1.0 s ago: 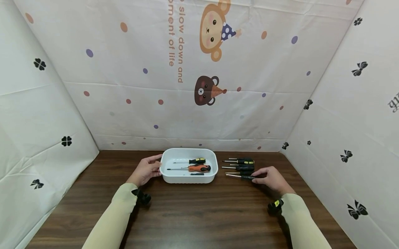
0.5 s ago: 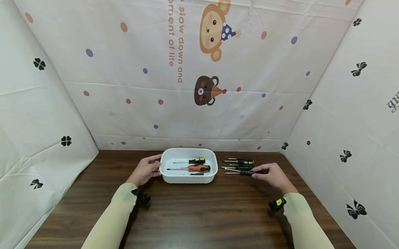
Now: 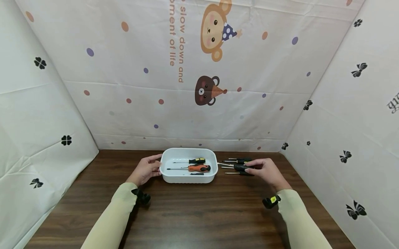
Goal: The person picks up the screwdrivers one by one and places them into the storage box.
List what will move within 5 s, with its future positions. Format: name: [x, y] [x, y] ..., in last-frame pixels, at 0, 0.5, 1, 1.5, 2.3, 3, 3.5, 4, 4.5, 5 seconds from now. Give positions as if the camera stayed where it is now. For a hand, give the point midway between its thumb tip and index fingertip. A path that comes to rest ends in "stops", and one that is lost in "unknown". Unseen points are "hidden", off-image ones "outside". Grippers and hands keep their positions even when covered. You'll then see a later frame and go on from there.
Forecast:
black-handled screwdriver: [237, 167] [225, 164] [212, 165] [202, 166] [195, 169] [194, 170] [194, 171] hidden hidden hidden
right hand: [248, 170] [235, 167] [222, 167] [211, 168] [200, 172] [197, 175] [199, 176] stops

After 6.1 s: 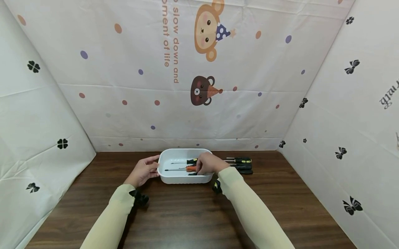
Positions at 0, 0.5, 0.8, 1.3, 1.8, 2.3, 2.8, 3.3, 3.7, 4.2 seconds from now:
right hand: [199, 176] [199, 173] [202, 169] [210, 163] [222, 162] [234, 163] [242, 165] [244, 169] [246, 171] [246, 174]

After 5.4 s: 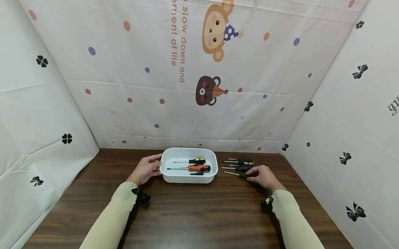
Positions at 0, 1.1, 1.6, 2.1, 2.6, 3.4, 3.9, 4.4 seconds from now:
slim black-handled screwdriver: [241, 175] [241, 169] [233, 162] [224, 160] [211, 160] [198, 164] [194, 168] [194, 169]
right hand: [249, 179] [248, 174] [242, 167] [231, 163] [218, 164] [204, 167] [201, 169] [199, 170]

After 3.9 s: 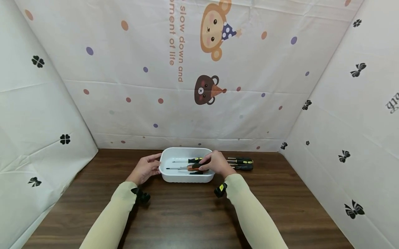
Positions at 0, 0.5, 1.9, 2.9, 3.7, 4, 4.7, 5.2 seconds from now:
right hand: [200, 168] [199, 170] [200, 174] [201, 171] [205, 164] [212, 162] [229, 162] [241, 164]

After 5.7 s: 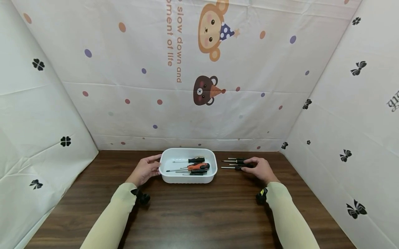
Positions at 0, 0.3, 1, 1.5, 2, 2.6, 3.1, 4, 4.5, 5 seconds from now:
screwdriver with thick black handle: [238, 167] [239, 167] [239, 168] [239, 168] [239, 168] [237, 160] [230, 156] [211, 156] [204, 158] [199, 159]
right hand: [245, 167] [246, 168] [247, 170] [246, 172] [246, 172] [245, 165] [238, 159] [218, 159] [211, 159] [206, 160]

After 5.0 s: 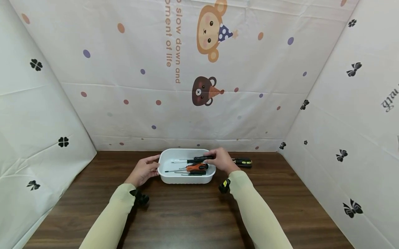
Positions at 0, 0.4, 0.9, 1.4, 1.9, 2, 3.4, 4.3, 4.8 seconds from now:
right hand: [204, 160] [199, 161] [198, 162] [197, 163] [197, 163] [197, 163] [199, 157] [216, 155] [229, 158]

